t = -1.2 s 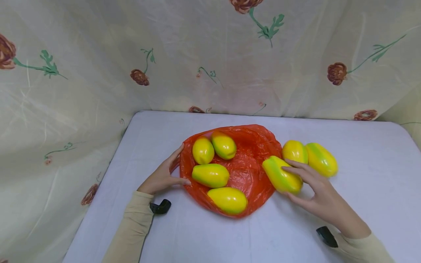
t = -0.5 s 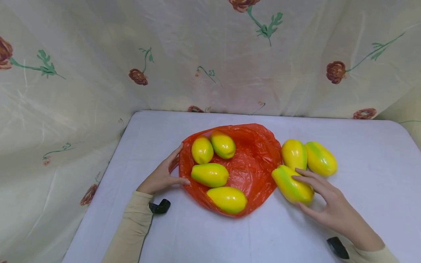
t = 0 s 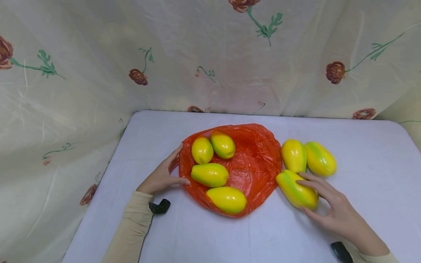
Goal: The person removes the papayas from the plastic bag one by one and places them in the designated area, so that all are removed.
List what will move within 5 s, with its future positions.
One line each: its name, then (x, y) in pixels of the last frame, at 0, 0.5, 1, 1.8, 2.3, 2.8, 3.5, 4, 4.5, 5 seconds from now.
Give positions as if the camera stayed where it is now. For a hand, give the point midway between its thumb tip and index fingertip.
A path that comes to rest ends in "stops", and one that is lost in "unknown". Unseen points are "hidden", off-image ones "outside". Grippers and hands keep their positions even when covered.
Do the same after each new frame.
right hand: (296, 192) (297, 191) (298, 191) (300, 189) (303, 187) (295, 181) (282, 170) (273, 164) (263, 159) (252, 154)

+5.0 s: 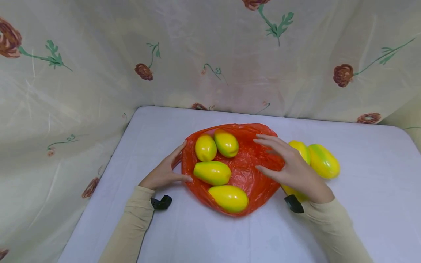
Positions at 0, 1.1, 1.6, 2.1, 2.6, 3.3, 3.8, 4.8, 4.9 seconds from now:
right hand: (256, 154) (237, 145) (231, 144) (224, 142) (223, 141) (223, 142) (224, 142) (229, 142) (230, 142)

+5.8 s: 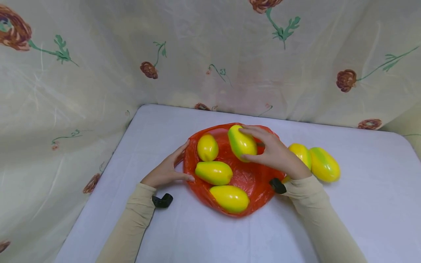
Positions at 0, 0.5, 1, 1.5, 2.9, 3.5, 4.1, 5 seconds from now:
yellow-green papaya: (243, 143) (254, 144) (265, 148) (276, 153) (310, 163) (325, 171) (333, 181) (336, 193)
right hand: (242, 143) (254, 144) (266, 147) (277, 150) (315, 159) (329, 165) (337, 173) (337, 184)

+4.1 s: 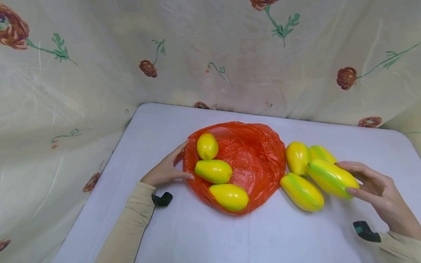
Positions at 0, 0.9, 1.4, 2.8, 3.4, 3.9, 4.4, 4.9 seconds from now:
yellow-green papaya: (334, 179) (336, 191) (329, 193) (324, 194) stops
right hand: (337, 172) (337, 182) (331, 185) (330, 183) (322, 175) (303, 170) (289, 165) (277, 161)

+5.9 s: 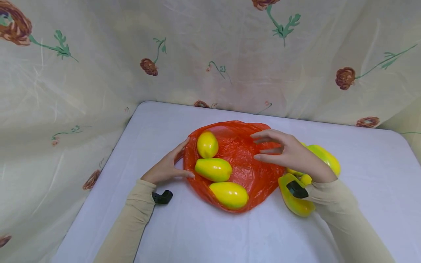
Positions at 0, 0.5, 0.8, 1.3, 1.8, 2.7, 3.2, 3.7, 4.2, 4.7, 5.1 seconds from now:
yellow-green papaya: (208, 145) (208, 145) (208, 145) (208, 145) (208, 145) (208, 144) (208, 144) (212, 143) (217, 140) (222, 141) (226, 142)
right hand: (255, 146) (243, 141) (235, 141) (225, 138) (216, 138) (208, 139) (208, 139) (211, 137) (216, 134) (222, 134) (227, 136)

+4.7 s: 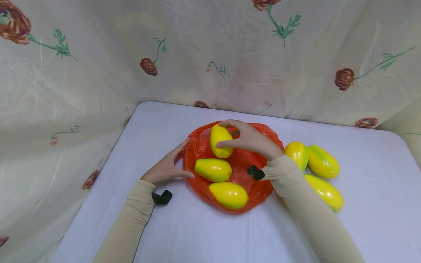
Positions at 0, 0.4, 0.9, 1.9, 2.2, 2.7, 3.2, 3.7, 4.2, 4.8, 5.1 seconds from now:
yellow-green papaya: (222, 141) (225, 142) (237, 141) (276, 142) (291, 144) (312, 149) (328, 155) (343, 161) (352, 168) (359, 177) (354, 179)
right hand: (222, 135) (226, 136) (239, 135) (278, 136) (294, 137) (314, 144) (331, 149) (344, 155) (353, 161) (358, 168) (354, 168)

